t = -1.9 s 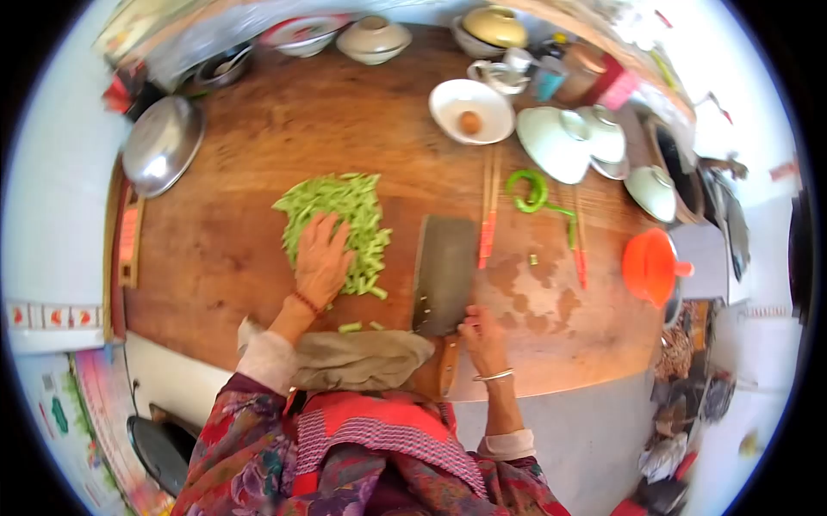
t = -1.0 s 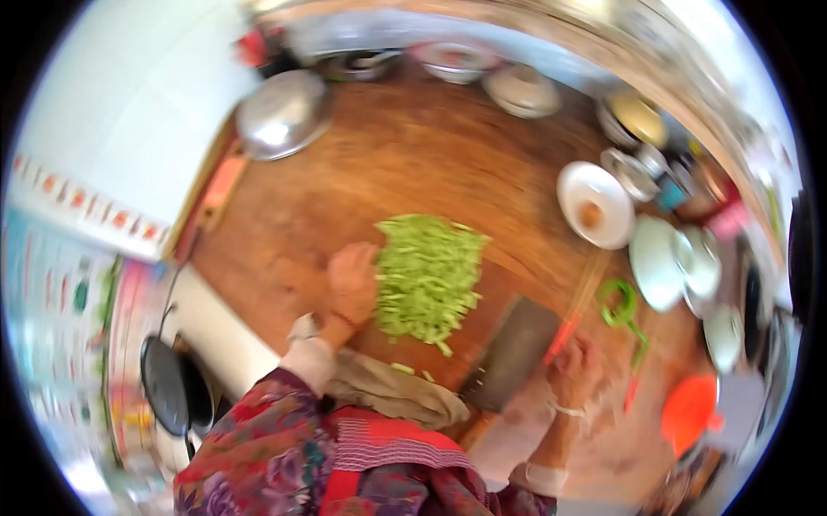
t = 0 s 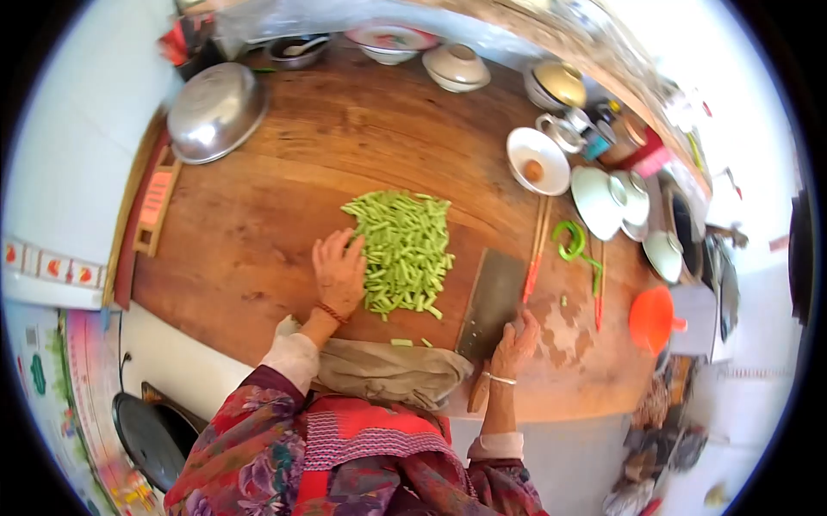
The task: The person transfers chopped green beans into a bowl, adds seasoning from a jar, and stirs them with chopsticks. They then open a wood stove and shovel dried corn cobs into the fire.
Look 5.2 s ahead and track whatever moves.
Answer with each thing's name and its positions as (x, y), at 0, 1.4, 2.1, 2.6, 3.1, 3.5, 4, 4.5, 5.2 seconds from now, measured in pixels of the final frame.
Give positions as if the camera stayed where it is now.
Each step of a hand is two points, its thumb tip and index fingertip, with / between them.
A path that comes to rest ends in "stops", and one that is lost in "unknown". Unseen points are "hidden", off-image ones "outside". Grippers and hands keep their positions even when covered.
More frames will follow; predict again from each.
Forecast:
large steel basin: (216, 112) (216, 112) (216, 112) (216, 112) (201, 100) (192, 76) (195, 71) (196, 85) (185, 81)
shallow dark steel dish: hidden hidden hidden hidden (171, 141) (171, 141) (206, 116) (194, 156) (193, 110)
left hand: (362, 259)/(363, 238) (404, 350)/(430, 328) (292, 189)/(310, 169) (199, 157)/(214, 170) (183, 130)/(188, 129) (159, 97)/(164, 95) (155, 99)/(160, 98) (165, 116)/(168, 113) (154, 108)/(158, 105)
right hand: (510, 330)/(523, 314) (537, 323)/(548, 315) (537, 321)/(549, 314) (559, 315)/(566, 313) (534, 239)/(547, 226) (270, 169)/(266, 150) (220, 146)/(216, 141) (219, 195)/(216, 188) (213, 127)/(209, 126)

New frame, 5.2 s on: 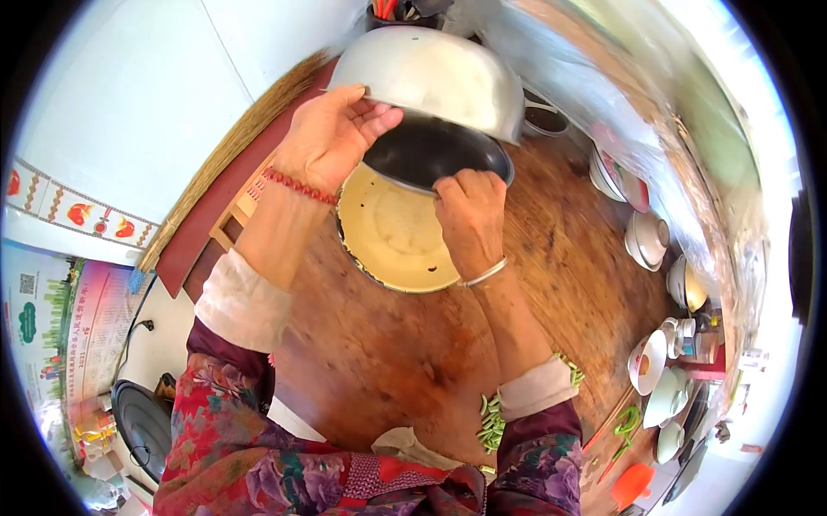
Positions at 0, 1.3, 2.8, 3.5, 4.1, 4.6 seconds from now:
large steel basin: (429, 80) (424, 136) (428, 143) stops
yellow enamel bowl: (403, 226) (524, 283) stops
chopped green beans: (517, 402) (517, 402) (532, 399) (538, 295) (515, 275) (515, 275)
left hand: (359, 89)/(366, 86) (367, 183)/(372, 178) (534, 422)/(566, 394) (545, 332)/(570, 290) (533, 395)/(550, 366) (543, 436)/(559, 407)
right hand: (445, 195)/(443, 192) (581, 317)/(592, 303) (548, 423)/(572, 391) (555, 343)/(566, 296) (559, 472)/(578, 460) (527, 490)/(561, 475)

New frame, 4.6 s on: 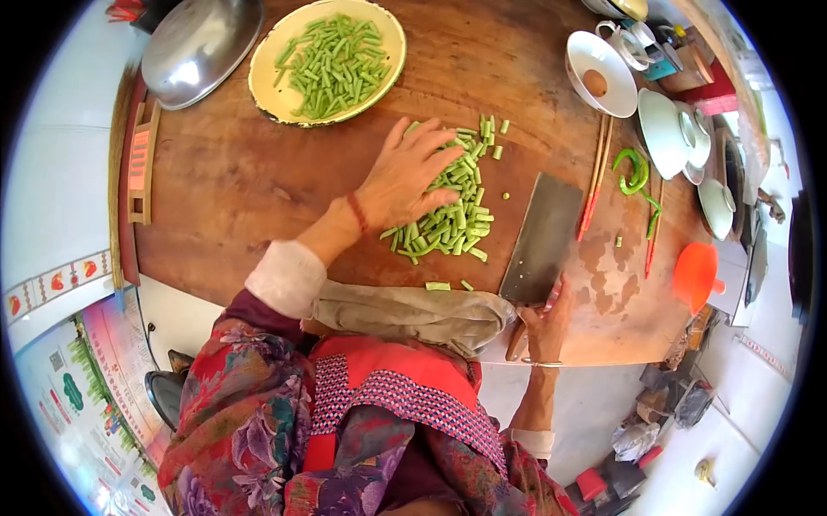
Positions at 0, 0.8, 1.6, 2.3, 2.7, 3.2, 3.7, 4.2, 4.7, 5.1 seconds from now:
cleaver with wooden handle: (540, 250) (492, 231) (406, 145) (339, 87) (473, 162) (519, 227) (508, 250) stops
beige dishcloth: (411, 317) (411, 317) (411, 317) (411, 317) (411, 317) (411, 317) (411, 317) (362, 254) (338, 324) (336, 312)
left hand: (454, 205)/(458, 157) (482, 236)/(462, 172) (427, 120)/(397, 70) (356, 45)/(359, 26) (280, 261)/(272, 240) (315, 191)/(316, 171) (255, 270)/(222, 262) (303, 231)/(302, 224) (373, 343)/(376, 331) (381, 273)/(384, 261)
right hand: (528, 307)/(563, 270) (486, 285)/(498, 273) (414, 200)/(426, 178) (383, 146)/(396, 120) (500, 244)/(517, 208) (520, 299)/(536, 267) (514, 305)/(527, 281) (506, 296)/(516, 282) stops

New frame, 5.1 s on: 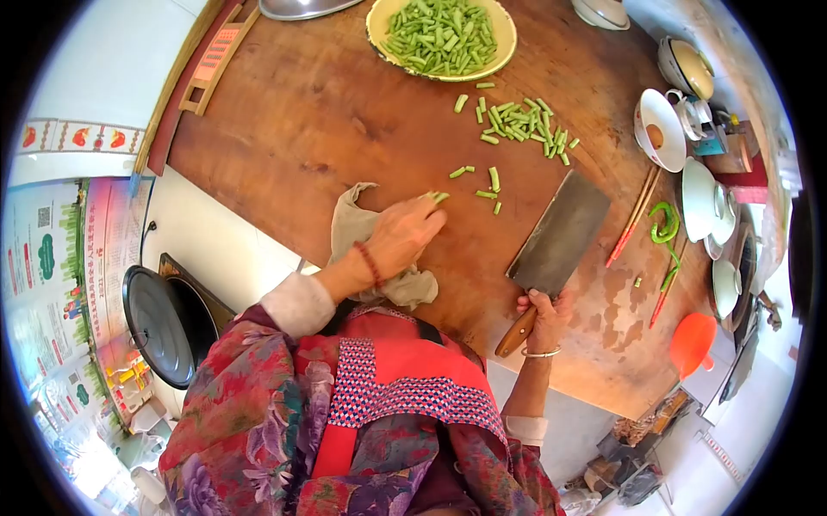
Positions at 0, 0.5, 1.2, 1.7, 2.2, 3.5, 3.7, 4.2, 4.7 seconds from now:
cleaver with wooden handle: (557, 241) (556, 242) (578, 201) (545, 159) (547, 138) (516, 173) (513, 149) (529, 88) (589, 200)
beige dishcloth: (375, 252) (380, 264) (401, 243) stops
left hand: (433, 229)/(442, 216) (377, 285)/(381, 276) (486, 202)/(479, 120) (540, 149)/(539, 76) (573, 131)/(569, 89) (513, 172)/(513, 132) (522, 168)/(523, 128) (447, 2)/outside (380, 36)/(378, 13)
right hand: (536, 289)/(547, 281) (535, 289)/(546, 283) (558, 239)/(568, 236) (542, 204)/(550, 191) (537, 180)/(549, 169) (483, 222)/(500, 211) (482, 197)/(497, 186) (513, 127)/(531, 114) (566, 241)/(581, 232)

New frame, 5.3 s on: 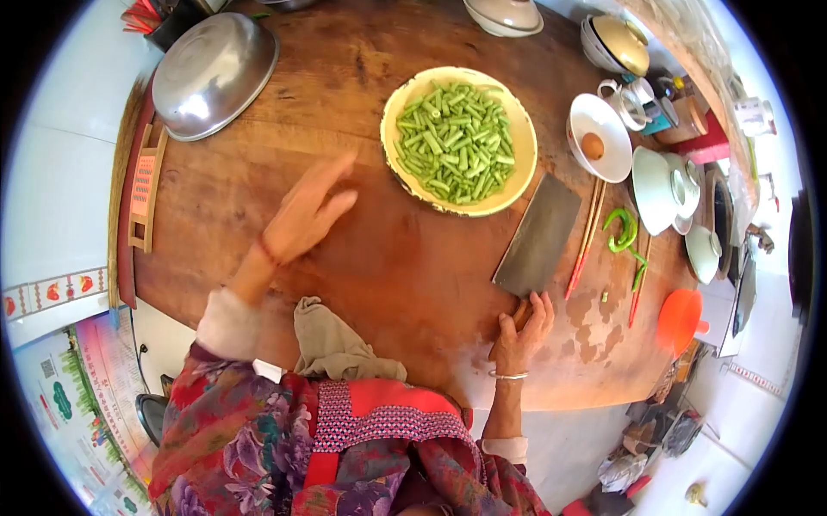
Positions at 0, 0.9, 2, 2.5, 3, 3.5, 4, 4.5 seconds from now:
cleaver with wooden handle: (535, 243) (527, 250) (532, 239) (547, 225) stops
beige dishcloth: (339, 347) (242, 261) (410, 277) (426, 288) (414, 282) (416, 282) (414, 282) (467, 353)
left hand: (347, 198)/(352, 157) (210, 287)/(199, 274) (458, 305)/(482, 292) (475, 306)/(493, 292) (462, 302)/(480, 288) (466, 308)/(484, 293) (470, 306)/(486, 290) (524, 368)/(526, 356)
right hand: (506, 317)/(536, 294) (508, 317)/(531, 296) (515, 326)/(537, 313) (607, 306)/(616, 300) (586, 369)/(582, 366) (630, 441)/(626, 441) (609, 375)/(622, 367) (593, 339)/(609, 329)

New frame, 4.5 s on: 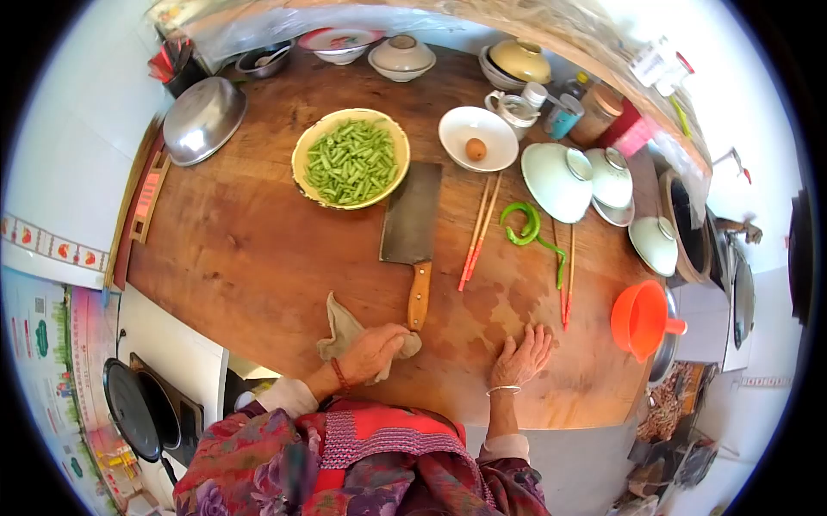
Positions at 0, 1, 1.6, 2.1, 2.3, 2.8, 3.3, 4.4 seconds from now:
yellow enamel bowl: (350, 159) (347, 235) (362, 253) stops
chopped green beans: (350, 163) (347, 235) (367, 255) (372, 256) (370, 257) (371, 257) (379, 262) (363, 252)
left hand: (401, 345)/(406, 336) (291, 245)/(291, 219) (363, 277)/(356, 225) (362, 256)/(375, 231) (359, 248)/(369, 207) (378, 255)/(394, 227) (372, 236)/(385, 210) (425, 290)/(432, 277)

